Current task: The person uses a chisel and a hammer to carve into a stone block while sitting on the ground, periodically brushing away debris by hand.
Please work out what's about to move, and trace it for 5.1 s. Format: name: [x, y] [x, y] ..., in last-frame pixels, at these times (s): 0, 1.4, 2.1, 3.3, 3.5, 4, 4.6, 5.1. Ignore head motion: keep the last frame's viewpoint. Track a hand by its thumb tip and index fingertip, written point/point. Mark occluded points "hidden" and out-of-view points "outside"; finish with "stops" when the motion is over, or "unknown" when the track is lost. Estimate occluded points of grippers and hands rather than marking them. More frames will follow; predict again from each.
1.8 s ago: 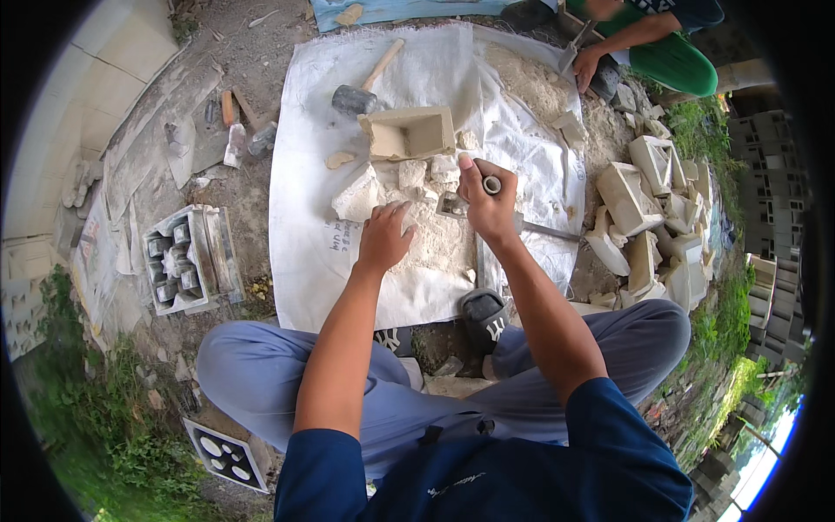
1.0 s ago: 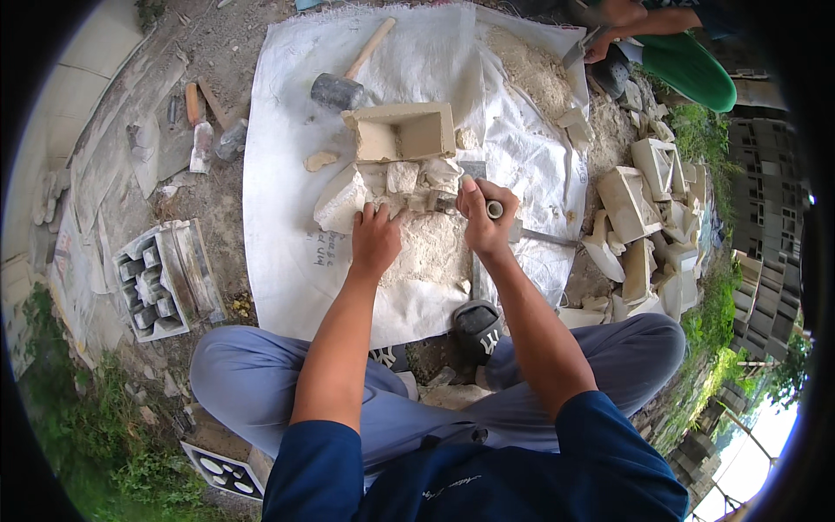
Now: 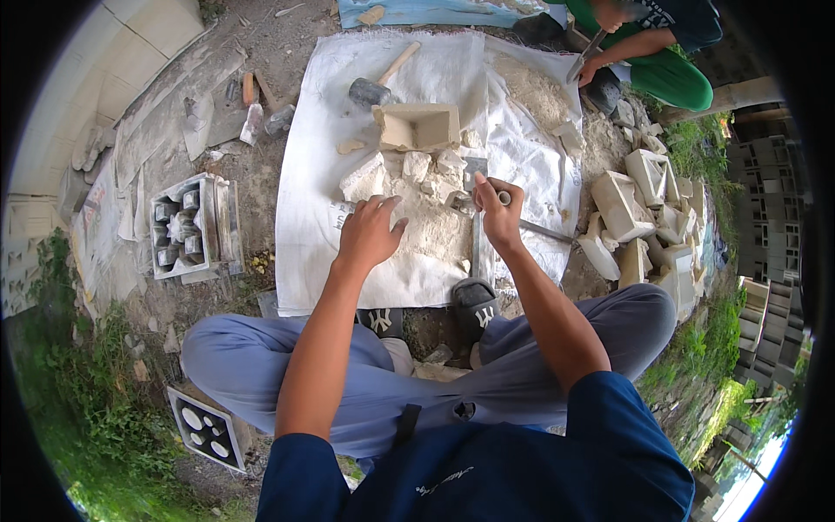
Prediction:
metal hammer with pipe handle: [468, 201] [464, 213] [437, 218] [402, 213] [401, 224] [399, 233] stops
left hand: [404, 222]/[397, 200] [402, 282]/[423, 262] [370, 258]/[381, 249] [365, 254]/[372, 257] stops
right hand: [479, 174]/[482, 204] [463, 196]/[464, 217] [429, 190]/[436, 208] [385, 192]/[404, 216] [382, 210]/[403, 227] [373, 228]/[397, 237] [373, 220]/[389, 229] [373, 229]/[396, 235]

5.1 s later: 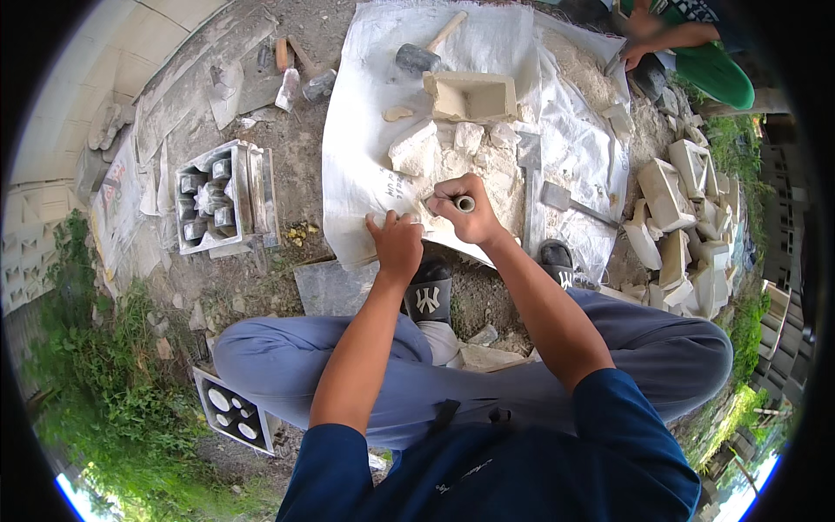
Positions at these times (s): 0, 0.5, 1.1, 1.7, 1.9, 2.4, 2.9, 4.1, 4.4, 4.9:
metal hammer with pipe handle: [451, 205] [436, 199] [446, 200] [482, 186] [480, 189] [466, 205] [447, 194] [440, 204] [437, 206] [446, 204]
right hand: [427, 203]/[451, 210] [425, 193]/[448, 205] [431, 203]/[447, 209] [485, 167]/[501, 186] [480, 167]/[498, 189] [460, 184]/[476, 199] [434, 177]/[448, 190] [427, 189]/[440, 200] [430, 192]/[442, 202] [442, 197]/[455, 204]

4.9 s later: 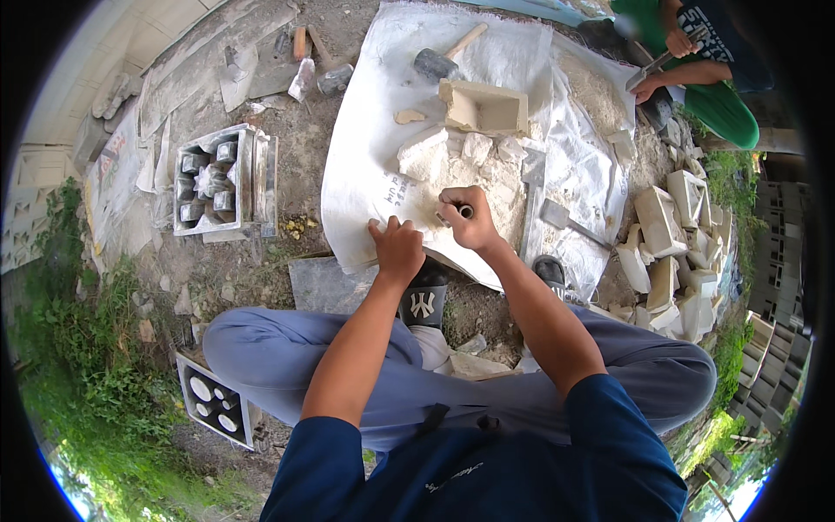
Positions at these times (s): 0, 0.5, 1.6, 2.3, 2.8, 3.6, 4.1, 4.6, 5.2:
metal hammer with pipe handle: [451, 213] [475, 222] [517, 229] [516, 225] [511, 230] [508, 219] [480, 203] [500, 207] [507, 207]
left hand: [413, 243]/[416, 246] [416, 244]/[422, 242] [433, 254]/[440, 248] [437, 255]/[439, 252] [433, 256]/[440, 251] [434, 257]/[440, 256] [429, 259]/[441, 257] [437, 258]/[443, 257] [428, 259]/[437, 257]
right hand: [448, 205]/[460, 214] [478, 210]/[491, 223] [513, 209]/[523, 224] [521, 213]/[527, 229] [523, 205]/[525, 225] [510, 174]/[515, 207] [485, 156]/[486, 187] [511, 173]/[508, 200] [529, 167]/[518, 196]

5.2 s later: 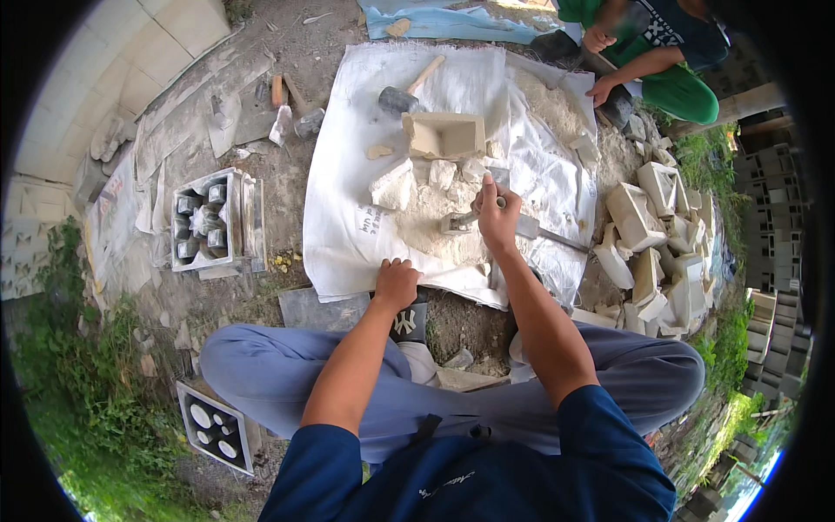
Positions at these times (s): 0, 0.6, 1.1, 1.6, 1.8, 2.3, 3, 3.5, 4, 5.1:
metal hammer with pipe handle: [470, 219] [469, 227] [465, 220] [458, 215] [461, 216] [442, 223] [440, 250] [443, 246] [445, 232] [442, 233]
right hand: [486, 180]/[480, 208] [479, 179]/[476, 210] [471, 176]/[468, 206] [461, 184]/[467, 212] [467, 182]/[468, 210] [442, 184]/[448, 212] [445, 217]/[449, 245] [448, 216]/[454, 246] [455, 193]/[457, 227] [439, 194]/[447, 226]

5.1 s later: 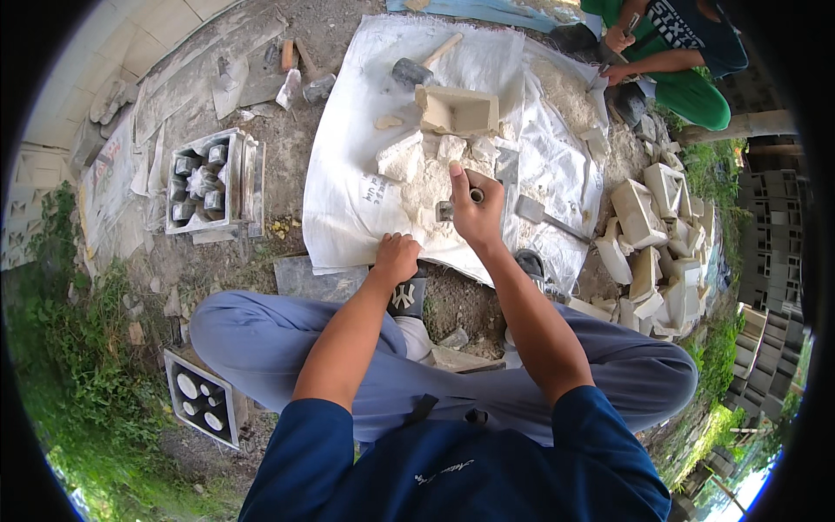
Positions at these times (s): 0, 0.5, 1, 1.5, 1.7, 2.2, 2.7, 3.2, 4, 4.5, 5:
metal hammer with pipe handle: [453, 207] [466, 219] [460, 228] [468, 218] [461, 201] [442, 174] [448, 187] [431, 182] [453, 185] [478, 192] [496, 191]
right hand: [454, 168]/[458, 202] [482, 174]/[476, 209] [469, 189]/[466, 222] [483, 175]/[478, 205] [478, 158]/[475, 192] [446, 136]/[448, 163] [451, 155]/[457, 181] [430, 141]/[437, 171] [457, 141]/[459, 169] [495, 147]/[495, 176] [508, 153]/[511, 184]

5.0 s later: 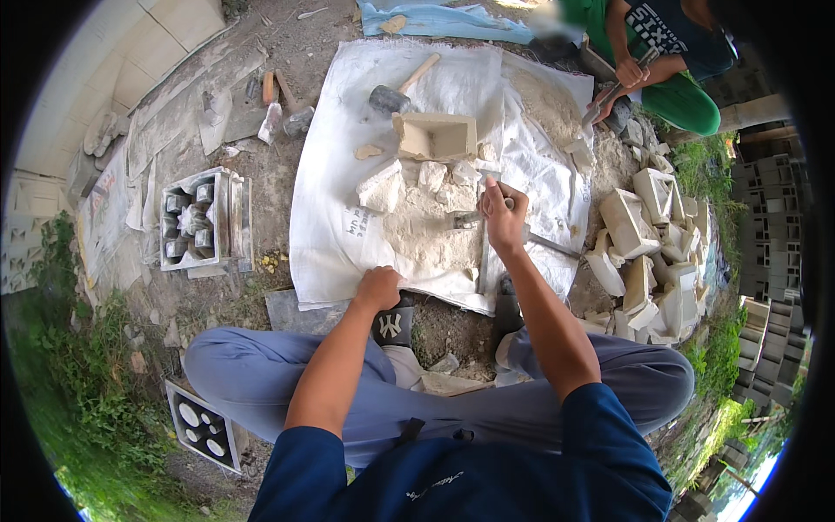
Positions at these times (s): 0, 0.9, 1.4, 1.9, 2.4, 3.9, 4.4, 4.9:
metal hammer with pipe handle: [476, 217] [486, 227] [524, 256] [509, 254] [517, 243] [531, 258] [496, 219] [484, 226]
left hand: [390, 289]/[403, 280] [437, 252]/[431, 236] [453, 250]/[450, 236] [450, 252]/[436, 244] [446, 268]/[439, 260] [450, 239]/[442, 218] [420, 255]/[410, 237] [424, 247]/[413, 244]
right hand: [487, 177]/[492, 209] [487, 198]/[485, 211] [574, 231]/[542, 257] [542, 239]/[537, 273] [552, 227]/[541, 260] [559, 236]/[544, 266] [517, 186]/[515, 225] [506, 198]/[498, 231]

